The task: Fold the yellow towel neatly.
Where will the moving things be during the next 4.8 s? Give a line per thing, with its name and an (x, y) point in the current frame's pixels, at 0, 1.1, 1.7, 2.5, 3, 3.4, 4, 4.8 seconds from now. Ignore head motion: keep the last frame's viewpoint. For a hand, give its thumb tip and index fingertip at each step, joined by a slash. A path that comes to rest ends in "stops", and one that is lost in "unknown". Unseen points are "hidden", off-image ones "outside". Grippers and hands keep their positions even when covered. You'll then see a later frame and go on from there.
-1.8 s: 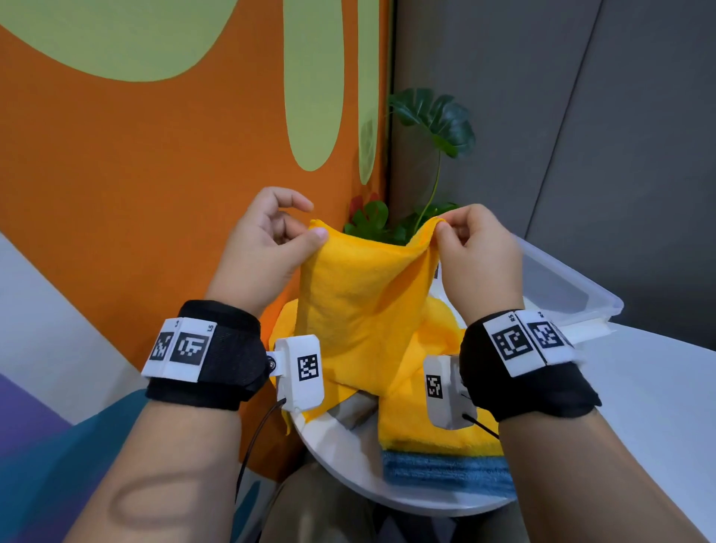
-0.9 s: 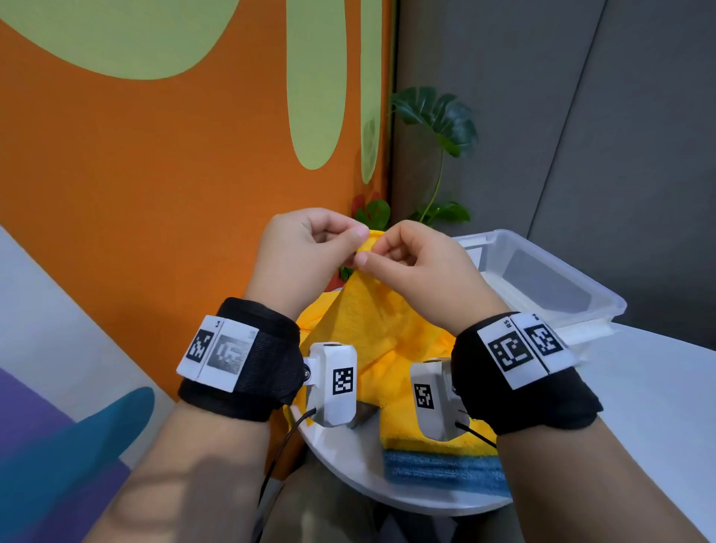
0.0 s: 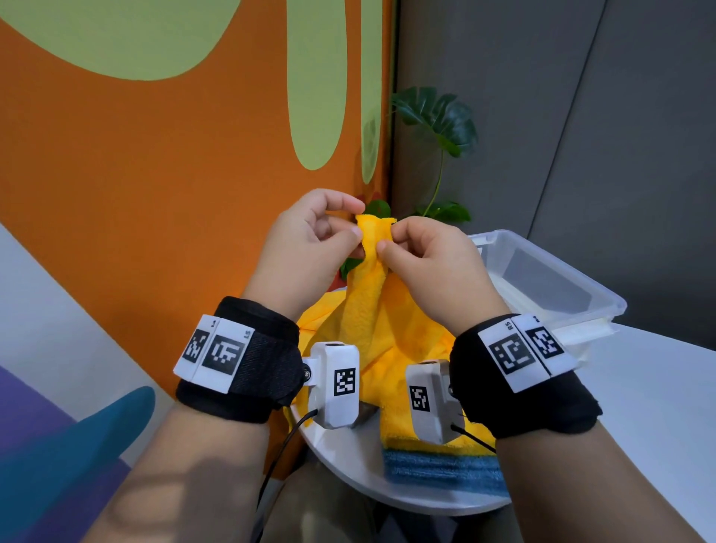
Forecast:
yellow towel: (375, 313) (379, 321) (360, 300) (333, 319) (343, 337) (328, 315) (313, 283) (308, 268)
left hand: (354, 232)/(364, 210) (355, 215)/(355, 210) (326, 181)/(323, 173) (292, 179)/(296, 170) (335, 194)/(342, 187) (294, 158)/(300, 147) (170, 145)/(164, 135) (140, 159)/(129, 149)
right hand: (381, 240)/(388, 255) (407, 257)/(400, 256) (409, 221)/(389, 222) (376, 282)/(375, 262) (337, 256)/(346, 254) (358, 309)/(375, 322) (430, 285)/(440, 299) (475, 256)/(472, 259)

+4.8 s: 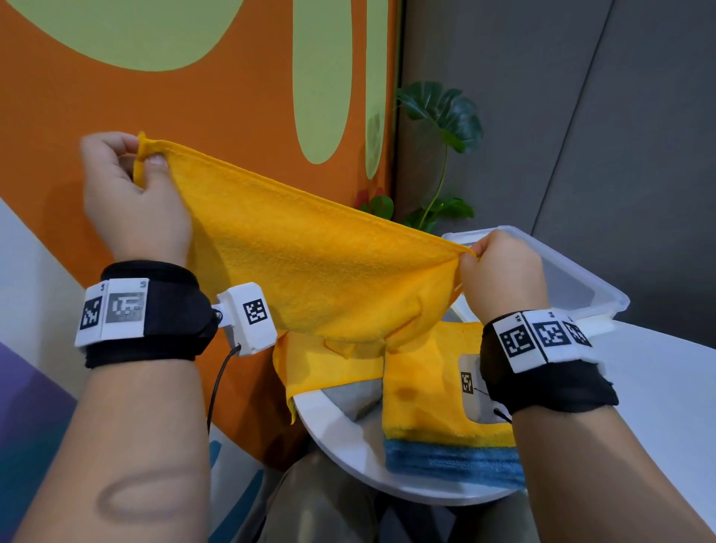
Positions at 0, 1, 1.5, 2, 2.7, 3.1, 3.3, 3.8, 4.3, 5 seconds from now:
yellow towel: (313, 260) (369, 310) (355, 296) (350, 300) (382, 308) (380, 309) (385, 314) (364, 287) (366, 288) (385, 316)
left hand: (148, 149)/(138, 140) (371, 257)/(372, 261) (340, 232)/(342, 235) (343, 241)/(341, 243) (377, 254)/(374, 254) (377, 251)/(378, 250) (320, 214)/(317, 230) (206, 246)/(230, 238) (228, 234)/(232, 234) (319, 227)/(318, 230)
right hand: (479, 251)/(476, 253) (391, 265)/(395, 253) (415, 318)/(421, 321) (416, 269)/(415, 265) (387, 255)/(395, 257) (392, 254)/(394, 238) (454, 228)/(450, 240) (519, 231)/(514, 234) (517, 235)/(516, 240) (448, 235)/(442, 235)

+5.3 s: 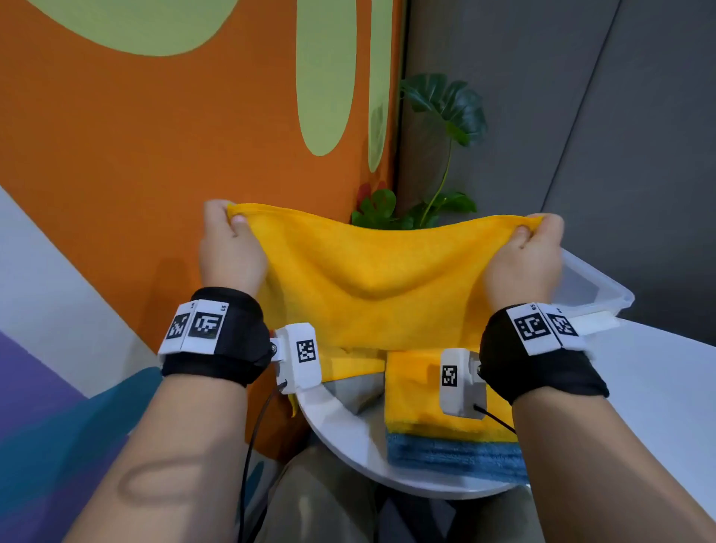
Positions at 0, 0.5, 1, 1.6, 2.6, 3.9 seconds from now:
yellow towel: (378, 287) (375, 293) (382, 324) (393, 312) (397, 314) (450, 369)
left hand: (228, 211)/(232, 206) (218, 223)/(223, 217) (271, 260)/(262, 270) (386, 251)/(379, 255) (384, 266)/(384, 233) (409, 310)/(388, 278)
right hand: (535, 225)/(527, 220) (539, 239)/(528, 242) (506, 254)/(501, 258) (397, 242)/(406, 253) (415, 257)/(382, 235) (511, 342)/(514, 351)

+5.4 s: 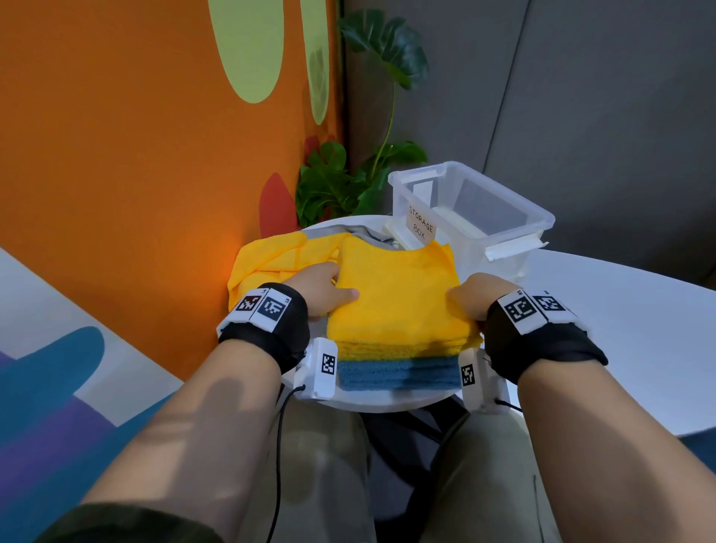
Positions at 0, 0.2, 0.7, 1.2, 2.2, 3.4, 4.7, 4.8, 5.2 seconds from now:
yellow towel: (398, 293) (405, 294) (392, 292) (386, 293) (339, 272) stops
yellow towel: (274, 263) (274, 263) (274, 263) (274, 263) (274, 263) (297, 253) (208, 174) (197, 157) (138, 37)
left hand: (360, 287)/(343, 286) (366, 299)/(345, 297) (366, 266)/(362, 242) (371, 303)/(359, 275) (364, 303)/(351, 273) (285, 230)/(280, 234) (146, 60)/(142, 59) (120, 62)/(112, 55) (54, 49)/(38, 6)
right hand: (455, 297)/(459, 300) (459, 305)/(461, 301) (430, 244)/(438, 240) (391, 301)/(428, 269) (366, 273)/(384, 271) (341, 299)/(383, 288) (350, 179)/(348, 188) (354, 153)/(349, 160) (401, 63)/(385, 47)

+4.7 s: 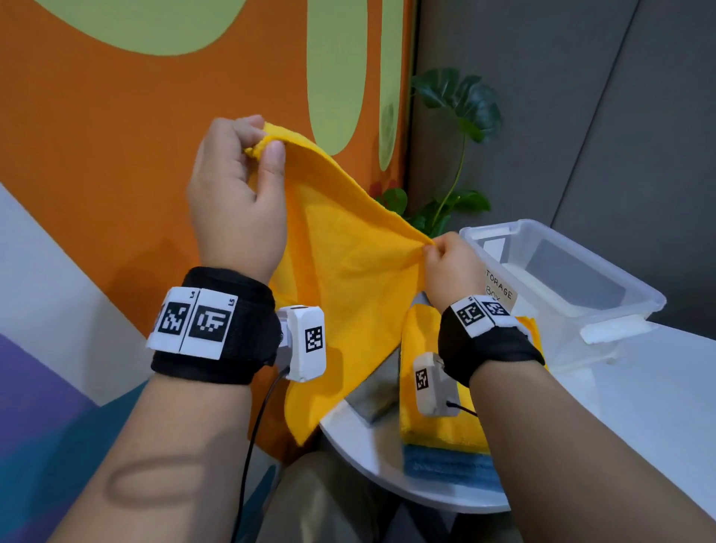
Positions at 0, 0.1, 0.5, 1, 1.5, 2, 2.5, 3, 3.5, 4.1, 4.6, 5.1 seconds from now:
yellow towel: (336, 274) (335, 264) (344, 189) (343, 194) (368, 329) (389, 328) (393, 327) (396, 320) (395, 324) (389, 325) (392, 322) (387, 322)
left hand: (270, 141)/(266, 140) (246, 142)/(241, 136) (194, 133)/(192, 101) (120, 71)/(130, 67) (256, 219)/(246, 246) (381, 252)/(377, 279) (373, 252)/(384, 248) (388, 270)/(371, 252) (388, 254)/(393, 244) (391, 255)/(386, 245) (384, 246)/(387, 230) (340, 263)/(355, 249)
right hand: (432, 243)/(427, 250) (442, 219)/(435, 225) (518, 143)/(503, 127) (597, 51)/(588, 55) (475, 226)/(473, 235) (390, 251)/(397, 261) (398, 245)/(381, 232) (422, 211)/(403, 195) (409, 224)/(388, 210) (410, 222)/(392, 207) (406, 215)/(392, 202) (419, 213)/(403, 199)

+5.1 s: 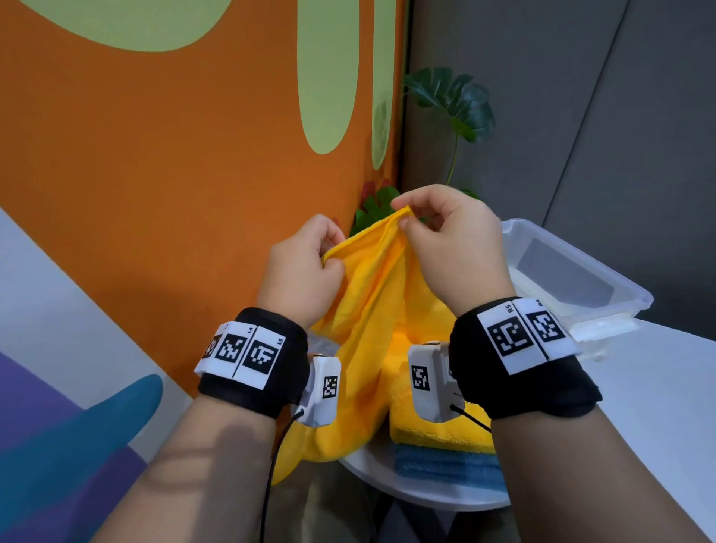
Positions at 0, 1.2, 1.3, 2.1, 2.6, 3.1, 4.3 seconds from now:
yellow towel: (371, 325) (363, 348) (362, 348) (356, 296) (354, 236) (329, 257) (312, 260)
left hand: (330, 263)/(345, 249) (366, 241)/(374, 236) (359, 236)/(370, 235) (302, 156)/(311, 148) (312, 110)/(320, 96) (235, 98)/(237, 88) (120, 161)/(119, 150)
right hand: (409, 213)/(392, 199) (371, 238)/(387, 232) (368, 245)/(381, 242) (380, 227)/(389, 248) (317, 270)/(349, 271) (370, 271)/(394, 294) (468, 273)/(466, 286)

